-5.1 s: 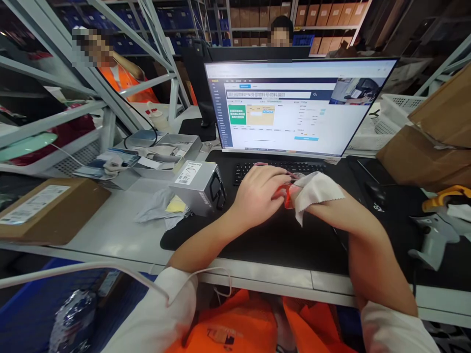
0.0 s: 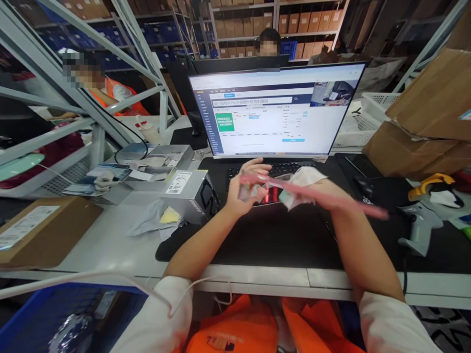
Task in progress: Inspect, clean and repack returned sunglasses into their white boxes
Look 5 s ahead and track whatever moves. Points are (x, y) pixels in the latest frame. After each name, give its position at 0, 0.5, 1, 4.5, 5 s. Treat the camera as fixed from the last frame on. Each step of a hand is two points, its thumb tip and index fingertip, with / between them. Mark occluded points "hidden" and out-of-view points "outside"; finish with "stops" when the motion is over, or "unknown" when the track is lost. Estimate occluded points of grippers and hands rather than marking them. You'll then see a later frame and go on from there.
red sunglasses: (271, 189) (242, 167) (253, 172) hidden hidden
white cleaning cloth: (302, 183) (312, 193) stops
gray pouch with blue drawstring: hidden (270, 186) (282, 178) (309, 223) (309, 223)
left hand: (266, 195)/(269, 175) (236, 167)/(234, 155) (249, 172)/(247, 159) unknown
right hand: (294, 183)/(295, 185) (312, 178)/(312, 182) (306, 161)/(304, 165) outside unknown

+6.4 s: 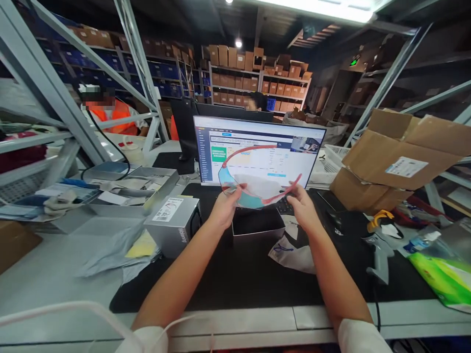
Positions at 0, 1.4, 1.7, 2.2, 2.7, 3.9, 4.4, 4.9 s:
red sunglasses: (244, 192) (261, 201) (260, 203) (277, 232) (279, 244) (261, 205) (253, 196) (251, 192)
translucent white protective bag: (262, 186) (265, 192) (265, 191) (283, 210) (294, 228) (288, 223) (321, 212) (351, 203)
left hand: (242, 186)/(245, 186) (265, 203)/(257, 193) (266, 203)/(259, 195) (278, 233)/(277, 214) (271, 244)/(280, 229) (260, 205)/(263, 200) (254, 197)/(255, 190) (251, 194)/(252, 186)
right hand: (287, 197)/(286, 187) (284, 208)/(275, 202) (282, 216)/(272, 203) (287, 201)/(283, 204) (301, 209)/(290, 207) (293, 202)/(295, 208) unknown

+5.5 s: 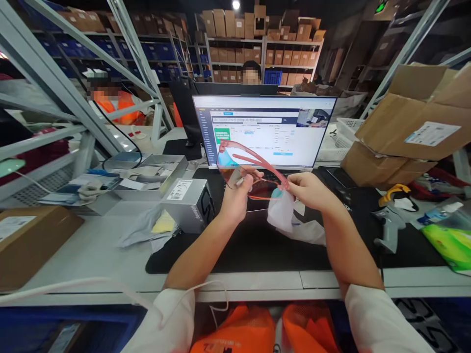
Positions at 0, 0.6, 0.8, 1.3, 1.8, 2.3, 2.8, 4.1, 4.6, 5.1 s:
red sunglasses: (252, 175) (261, 180) (258, 175) (260, 173) (259, 168) (261, 171) (269, 179) (289, 195) (290, 191) (288, 185)
translucent white protective bag: (280, 210) (283, 207) (284, 204) (284, 210) (270, 200) (266, 202) (271, 202) (280, 196) (282, 196) (283, 189)
left hand: (253, 175)/(256, 174) (262, 176)/(258, 178) (260, 173)/(252, 176) (261, 174)/(253, 174) (261, 174)/(250, 173) (264, 176)/(253, 172) (270, 187)/(262, 173) (275, 193)/(274, 188) (282, 201)/(280, 185) (278, 200)/(278, 200)
right hand: (280, 186)/(292, 197) (285, 199)/(290, 203) (283, 196)/(286, 202) (280, 186)/(280, 192) (278, 189)/(277, 179) (274, 191)/(268, 193) (293, 185)/(289, 182) (288, 190)/(289, 197) unknown

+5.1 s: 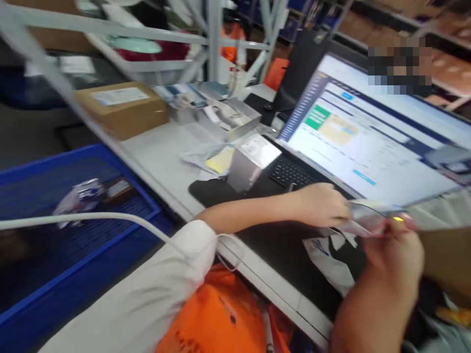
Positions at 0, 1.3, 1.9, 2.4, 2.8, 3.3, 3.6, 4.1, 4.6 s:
red sunglasses: (377, 220) (349, 231) (332, 230) (401, 260) (409, 281) (370, 280) (365, 280) (442, 246) (403, 231)
gray pouch with blue drawstring: (330, 263) (330, 263) (330, 263) (347, 271) (355, 253) (365, 225) (338, 233) (338, 230) (336, 217)
translucent white protective bag: (364, 220) (348, 232) (334, 231) (405, 259) (413, 279) (372, 276) (366, 277) (449, 249) (406, 234)
left hand: (348, 224)/(344, 224) (360, 218)/(340, 217) (370, 214)/(359, 211) (328, 252)/(316, 243) (347, 233)/(345, 237) (364, 223)/(336, 224) (337, 203)/(346, 200) (333, 218)/(344, 219) (337, 213)/(361, 190)
right hand: (374, 207)/(363, 219) (384, 219)/(378, 236) (345, 223)/(328, 216) (450, 237)/(412, 241) (444, 252)/(405, 254) (370, 244)/(348, 248) (360, 243)/(345, 252) outside (439, 250)/(396, 241)

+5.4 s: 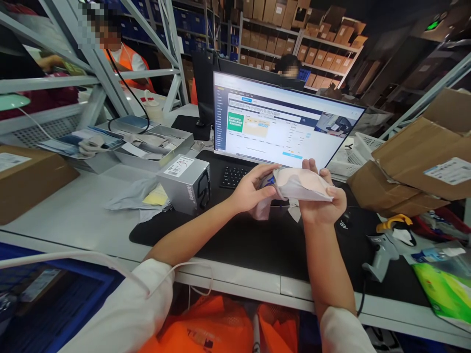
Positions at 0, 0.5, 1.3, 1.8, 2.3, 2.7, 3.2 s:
red sunglasses: (298, 184) (281, 181) hidden hidden hidden hidden hidden
gray pouch with blue drawstring: (263, 201) (257, 194) (274, 189) (276, 193) (269, 194) (272, 195) (273, 196)
translucent white protective bag: (301, 184) (283, 181) (279, 186) (279, 195) (271, 195) stops
left hand: (275, 191)/(280, 167) (266, 173)/(266, 160) (269, 183)/(265, 191) (276, 197)/(269, 206) (275, 198)/(271, 189) (271, 190)/(264, 185) (281, 198)/(279, 181)
right hand: (324, 188)/(322, 175) (299, 180)/(285, 173) (283, 184)/(281, 196) (269, 197)/(275, 195) (261, 203)/(269, 190) (275, 204)/(276, 192) (277, 199)/(275, 196)

